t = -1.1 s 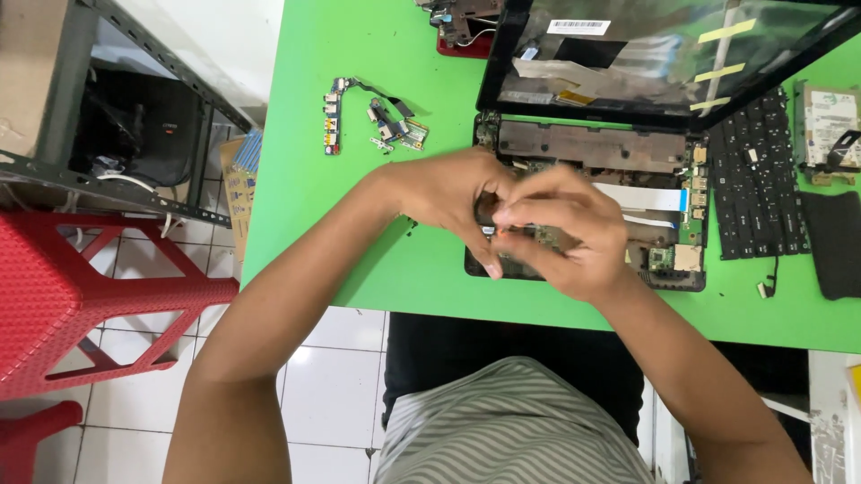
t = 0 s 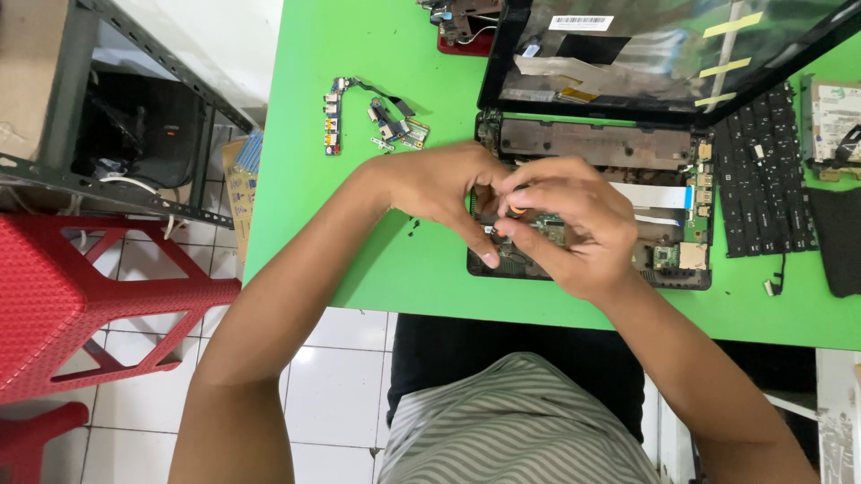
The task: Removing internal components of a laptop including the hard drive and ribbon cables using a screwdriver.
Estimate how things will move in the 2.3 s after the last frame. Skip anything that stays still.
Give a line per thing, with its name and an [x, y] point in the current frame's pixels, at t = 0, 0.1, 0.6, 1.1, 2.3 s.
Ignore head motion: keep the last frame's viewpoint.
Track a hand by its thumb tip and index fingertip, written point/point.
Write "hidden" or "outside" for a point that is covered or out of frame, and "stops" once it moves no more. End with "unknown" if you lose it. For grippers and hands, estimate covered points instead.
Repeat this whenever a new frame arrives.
orange and black screwdriver: [515, 211] [517, 208] [539, 193] [594, 173] [593, 209]
left hand: [493, 268]/[490, 227] [494, 265]/[492, 230] [496, 256]/[513, 221] [496, 235]/[531, 198] [489, 244]/[482, 243]
right hand: [501, 223]/[512, 195] [507, 221]/[519, 193] [553, 185]/[578, 141] [630, 160]/[672, 133] [577, 151]/[568, 129]

